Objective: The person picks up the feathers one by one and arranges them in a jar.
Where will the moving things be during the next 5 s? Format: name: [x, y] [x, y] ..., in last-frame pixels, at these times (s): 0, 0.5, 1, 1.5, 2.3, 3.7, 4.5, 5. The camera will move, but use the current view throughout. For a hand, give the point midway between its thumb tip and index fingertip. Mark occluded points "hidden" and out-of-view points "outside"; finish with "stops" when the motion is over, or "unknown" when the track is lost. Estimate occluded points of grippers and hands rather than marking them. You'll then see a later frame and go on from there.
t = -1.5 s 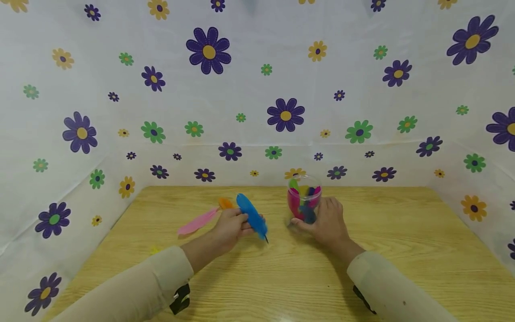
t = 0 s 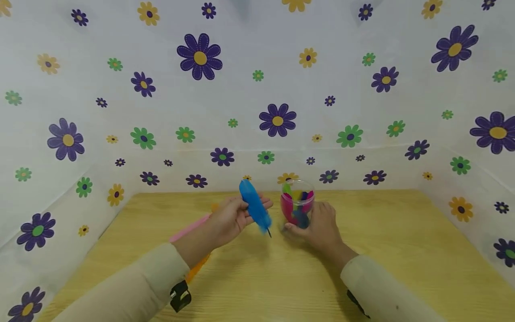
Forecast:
blue feather: [255, 206] [263, 180] [277, 168] [285, 167] [302, 201] stops
left hand: [250, 195] [258, 169] [267, 160] [275, 157] [279, 165] [260, 181] [245, 192] [226, 192]

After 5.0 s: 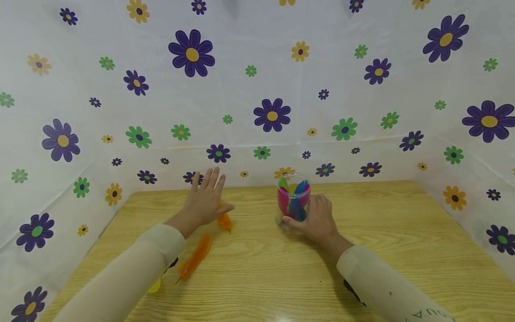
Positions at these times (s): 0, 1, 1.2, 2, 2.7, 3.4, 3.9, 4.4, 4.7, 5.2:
orange feather: [224, 219] [224, 219] [224, 219] [230, 214] [237, 209] [239, 202] [241, 199] [245, 190] [246, 189] [251, 186]
left hand: [223, 189] [217, 201] [217, 204] [227, 203] [226, 203] [235, 199] [239, 194] [242, 186] [242, 184] [248, 178]

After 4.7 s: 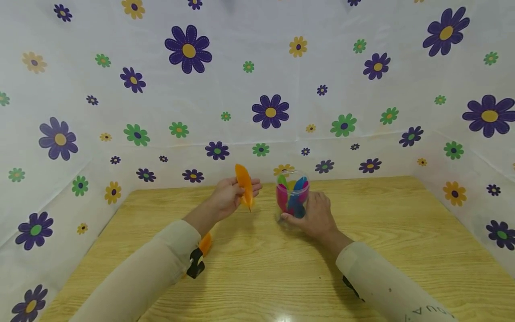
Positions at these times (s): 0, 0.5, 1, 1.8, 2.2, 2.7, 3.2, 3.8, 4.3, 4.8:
orange feather: [245, 186] [250, 183] [258, 177] [270, 173] [281, 164] [280, 159] [289, 181] stops
left hand: [241, 181] [247, 176] [254, 167] [266, 159] [270, 151] [269, 144] [273, 153] [258, 164] [245, 178] [229, 194]

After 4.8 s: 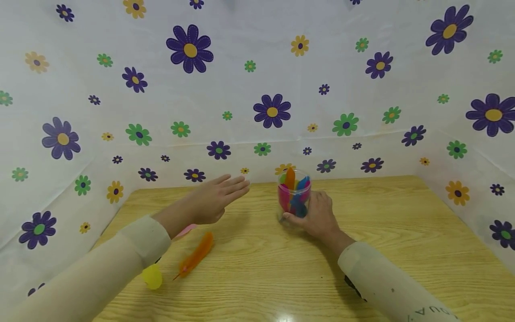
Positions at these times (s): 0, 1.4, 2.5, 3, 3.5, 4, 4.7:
orange feather: [196, 254] [196, 254] [196, 254] [193, 261] [221, 240] [230, 232] [242, 222]
left hand: [231, 194] [209, 235] [210, 234] [207, 237] [211, 220] [217, 212] [226, 202]

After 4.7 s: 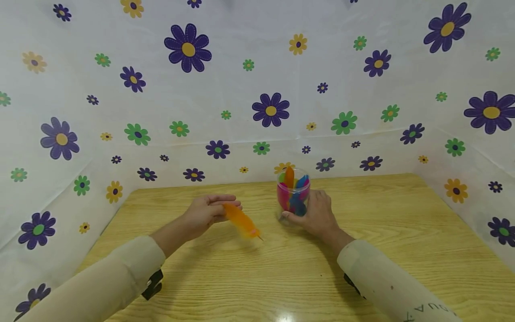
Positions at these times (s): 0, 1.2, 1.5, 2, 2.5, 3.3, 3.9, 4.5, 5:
orange feather: [241, 221] [272, 171] [277, 164] [286, 175] [288, 179] stops
left hand: [225, 201] [251, 155] [255, 146] [273, 157] [278, 166] [246, 158] [226, 174] [205, 184] [185, 196]

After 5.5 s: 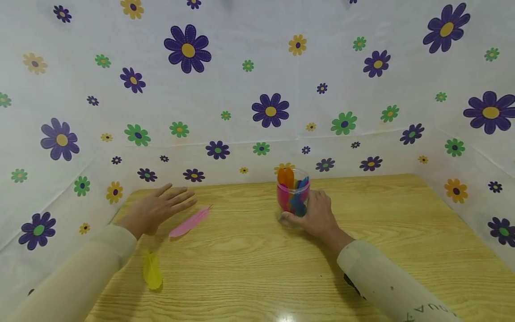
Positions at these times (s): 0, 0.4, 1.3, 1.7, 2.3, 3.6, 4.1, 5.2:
light pink feather: [189, 223] [189, 223] [201, 223] [211, 225] [220, 225] [242, 221] [243, 217] [260, 191]
left hand: [176, 212] [186, 221] [202, 223] [210, 227] [224, 225] [234, 204] [238, 196] [250, 171]

